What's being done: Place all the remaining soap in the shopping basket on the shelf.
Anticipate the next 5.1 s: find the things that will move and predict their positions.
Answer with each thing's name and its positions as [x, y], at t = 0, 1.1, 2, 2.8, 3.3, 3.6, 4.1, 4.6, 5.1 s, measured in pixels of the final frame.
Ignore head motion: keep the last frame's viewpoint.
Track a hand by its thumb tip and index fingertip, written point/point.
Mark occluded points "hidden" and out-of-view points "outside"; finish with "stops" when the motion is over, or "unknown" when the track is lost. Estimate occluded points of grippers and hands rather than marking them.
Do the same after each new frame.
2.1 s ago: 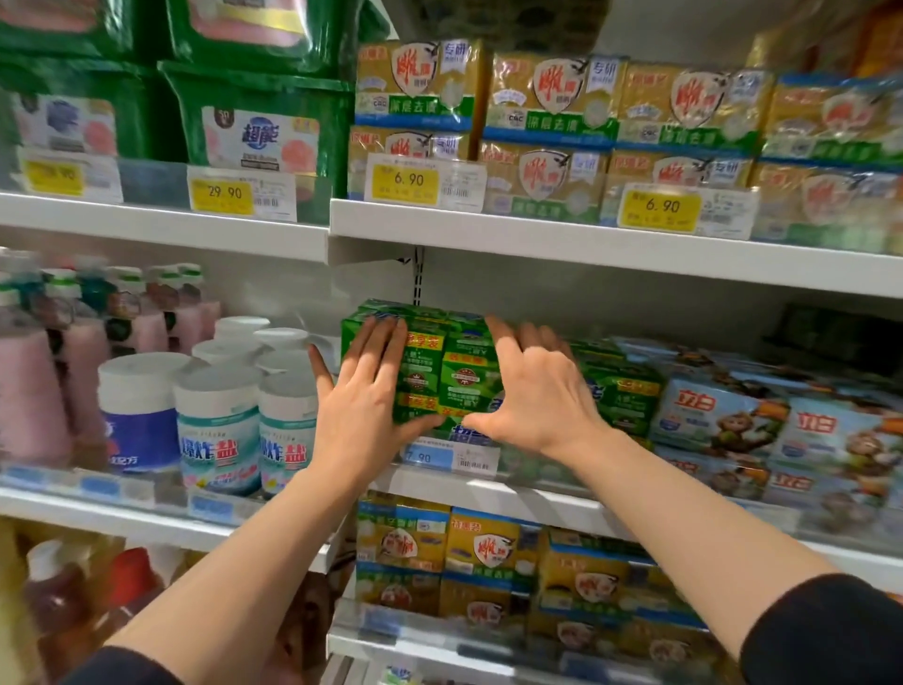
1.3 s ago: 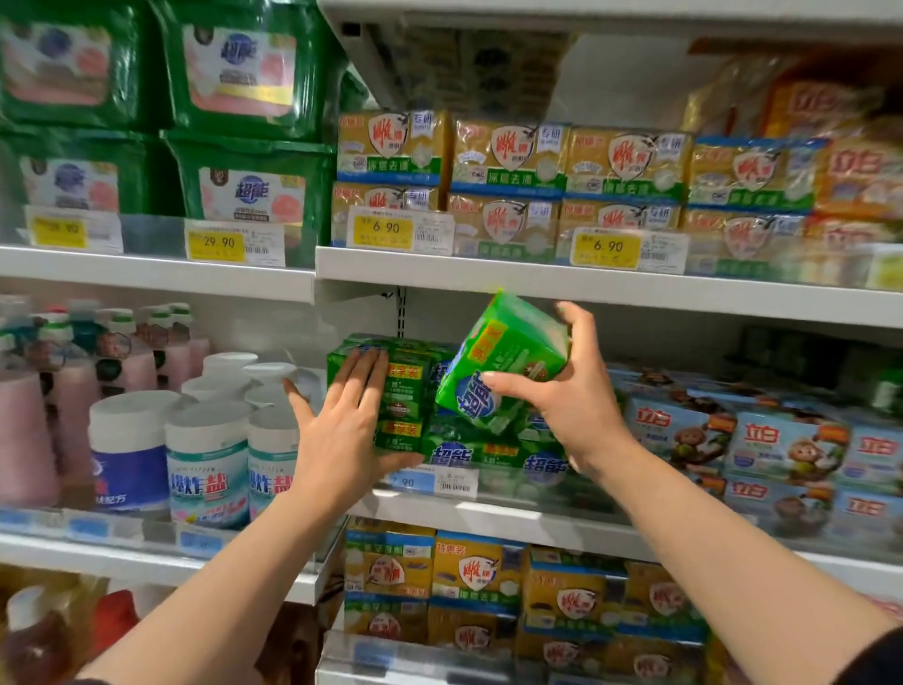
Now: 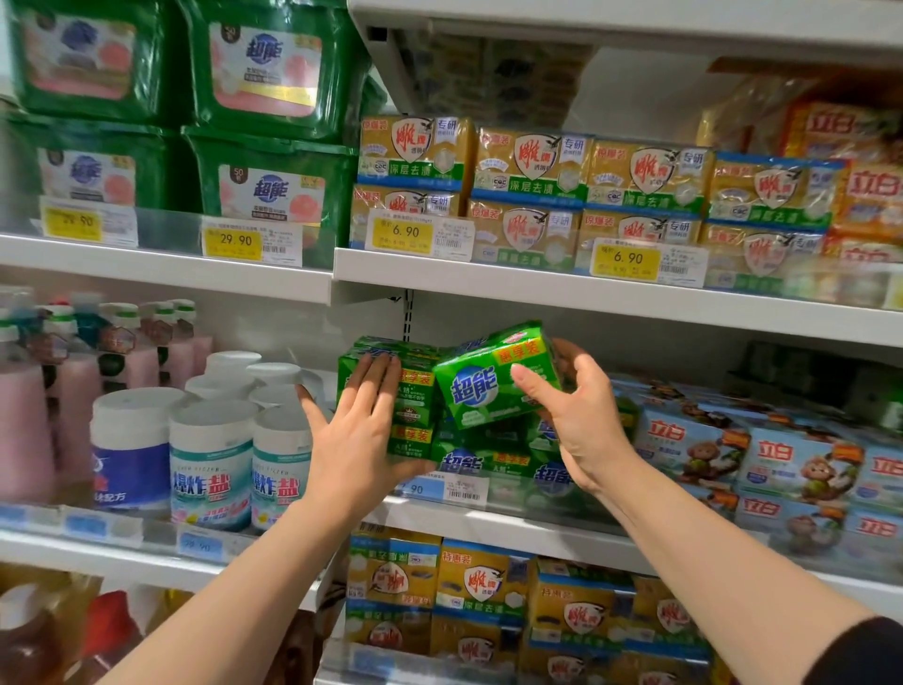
green soap pack: [494, 376] [481, 401] [486, 412] stops
green soap pack: [392, 384] [371, 387] [383, 392] stops
left hand: [441, 458]/[393, 354] [374, 408]/[351, 379] [364, 383]/[361, 380] [511, 441]/[508, 389] [509, 429]/[469, 368] [482, 412]/[426, 367] [485, 485]/[457, 426] outside/[471, 620] [413, 655]/[403, 574]
right hand: [515, 371]/[528, 353] [483, 412]/[507, 351] [559, 475]/[595, 425] [597, 454]/[636, 434] [600, 439]/[628, 416] [599, 438]/[620, 411] [615, 492]/[635, 442] outside/[612, 623] outside/[502, 626]

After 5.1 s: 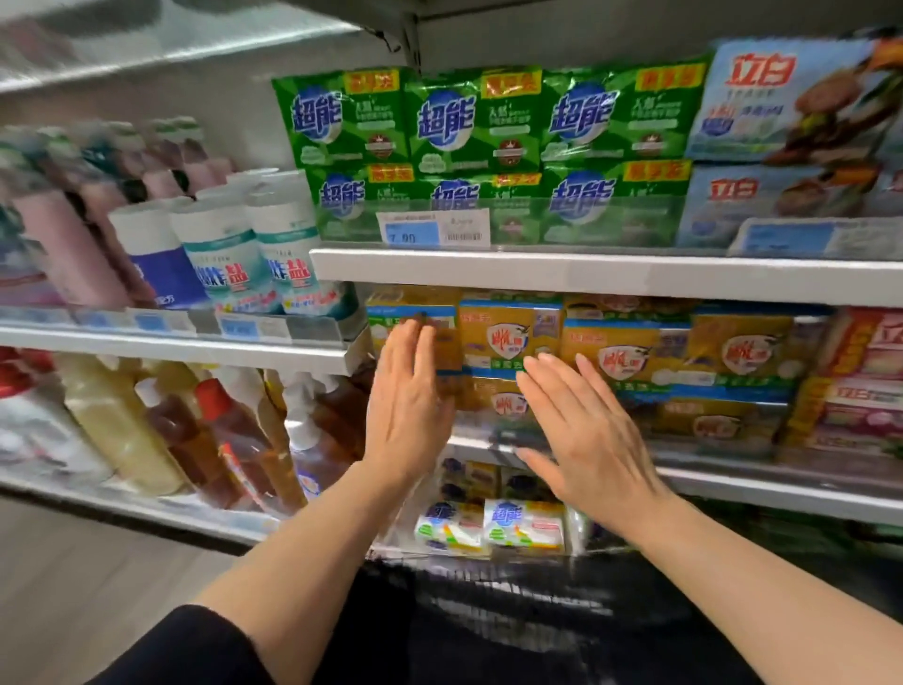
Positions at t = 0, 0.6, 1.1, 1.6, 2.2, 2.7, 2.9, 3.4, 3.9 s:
yellow soap pack with blue stripe: [412, 332] [412, 332] [412, 364] [446, 389] [535, 439] [546, 437] [545, 434] [546, 438] [550, 420]
yellow soap pack with blue stripe: [421, 387] [421, 387] [421, 387] [421, 387] [421, 387] [426, 393] [428, 393] [429, 376] [404, 352]
left hand: [442, 405]/[421, 335] [393, 370]/[370, 303] [428, 402]/[387, 330] [453, 396]/[421, 366] [400, 430]/[391, 386] [394, 390]/[388, 363] [422, 375]/[404, 341] [456, 397]/[447, 331] [425, 366]/[372, 301]
right hand: [525, 454]/[526, 373] [509, 402]/[523, 347] [504, 396]/[523, 349] [468, 416]/[506, 336] [529, 498]/[547, 374] [545, 488]/[555, 376] [547, 487]/[554, 374] [550, 492]/[552, 376] [550, 476]/[561, 360]

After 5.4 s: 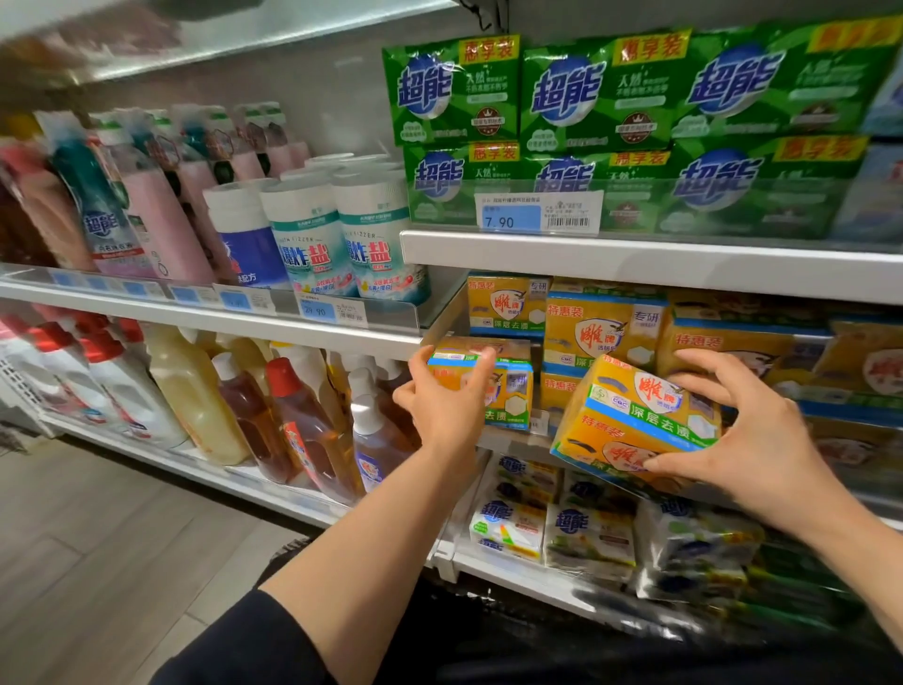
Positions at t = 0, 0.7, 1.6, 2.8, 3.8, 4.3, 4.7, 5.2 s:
yellow soap pack with blue stripe: [638, 427] [633, 428] [635, 432] [584, 434] [490, 326] [492, 324] [488, 325] [479, 321]
yellow soap pack with blue stripe: [483, 386] [497, 375] stops
left hand: [492, 354]/[439, 343] [509, 390]/[499, 335] [485, 378]/[506, 335] [565, 428]/[549, 357] [477, 323]/[458, 283] [546, 375]/[512, 292] [533, 378]/[505, 284] [611, 399]/[615, 281]
right hand: [639, 480]/[659, 361] [635, 487]/[648, 367] [639, 486]/[652, 365] [591, 440]/[621, 321] [621, 391]/[634, 359] [586, 378]/[592, 340] [572, 392]/[588, 346] [661, 386]/[758, 345]

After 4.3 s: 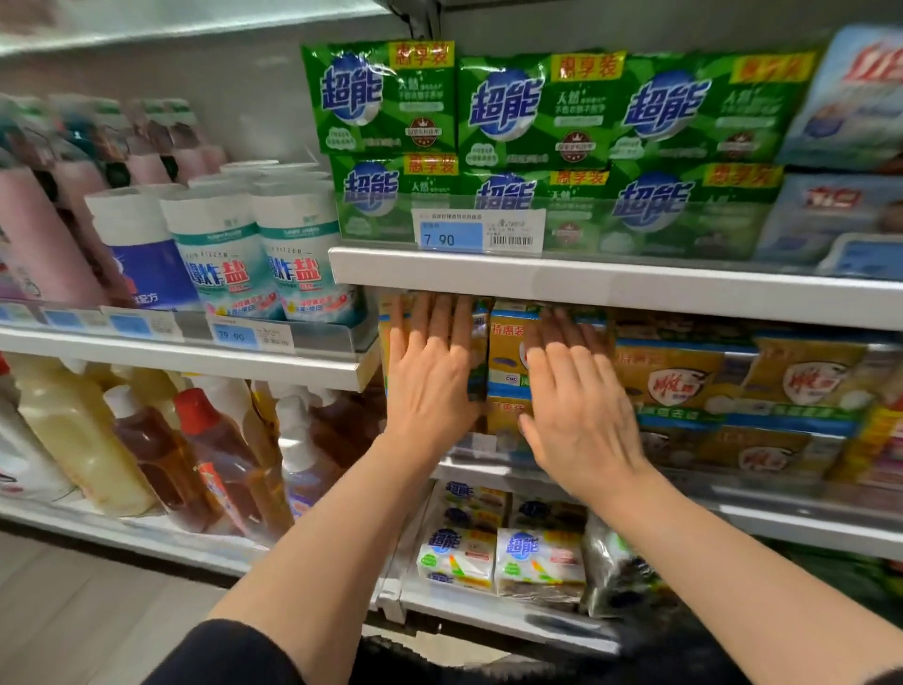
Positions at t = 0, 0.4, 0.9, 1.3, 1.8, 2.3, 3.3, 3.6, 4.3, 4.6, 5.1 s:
yellow soap pack with blue stripe: [810, 379] [810, 379] [810, 379] [810, 379] [810, 379] [810, 379] [810, 379] [810, 379] [810, 379] [807, 374] [843, 370]
left hand: [492, 397]/[454, 311] [479, 401]/[447, 303] [558, 418]/[557, 300] [562, 398]/[550, 312] [571, 397]/[542, 330] [582, 410]/[587, 328] [593, 367]/[499, 317] [594, 372]/[501, 328] [578, 388]/[518, 339] [690, 464]/[726, 380] [691, 465]/[714, 380]
right hand: [533, 400]/[537, 361] [519, 414]/[534, 367] [607, 406]/[695, 363] [607, 403]/[749, 373] [595, 392]/[726, 379] [596, 397]/[720, 379] [604, 400]/[732, 380] [605, 398]/[734, 382] [643, 410]/[727, 386] [774, 386]/[836, 374] [781, 419]/[874, 380]

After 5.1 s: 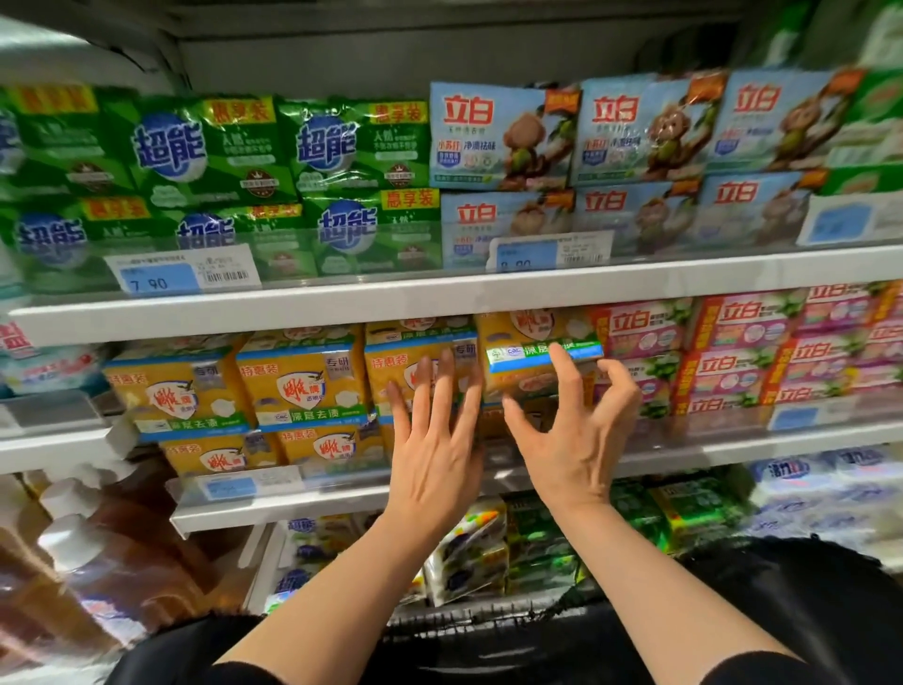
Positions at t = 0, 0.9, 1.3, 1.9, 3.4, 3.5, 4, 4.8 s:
yellow soap pack with blue stripe: [539, 343] [530, 360] stops
left hand: [472, 445]/[466, 369] [448, 389]/[414, 341] [437, 381]/[418, 317] [429, 447]/[401, 374] [243, 469]/[205, 420] [249, 469]/[210, 420] [373, 485]/[376, 421] [553, 460]/[580, 376]
right hand: [511, 392]/[560, 347] [484, 376]/[563, 341] [494, 398]/[556, 355] [465, 465]/[497, 395] [338, 478]/[349, 403] [337, 481]/[344, 408] [400, 464]/[424, 393] [633, 431]/[674, 359]

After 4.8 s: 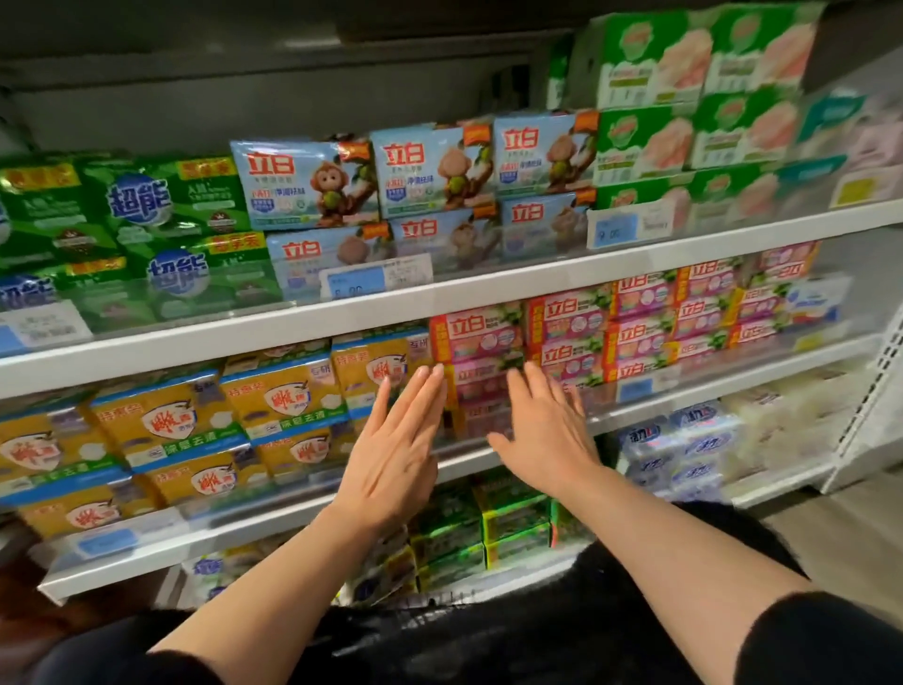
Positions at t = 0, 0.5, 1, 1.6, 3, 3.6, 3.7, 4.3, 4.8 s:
left hand: [423, 461]/[434, 382] [476, 426]/[472, 347] [526, 428]/[552, 351] [472, 491]/[474, 403] [617, 394]/[621, 329] [627, 440]/[626, 375] [629, 439]/[628, 374] [671, 358]/[682, 297] [694, 348]/[705, 298]
right hand: [484, 424]/[514, 356] [541, 401]/[572, 332] [579, 434]/[585, 361] [540, 444]/[552, 373] [637, 388]/[643, 342] [691, 433]/[694, 365] [693, 431]/[693, 367] [690, 335]/[696, 303] [755, 307]/[775, 294]

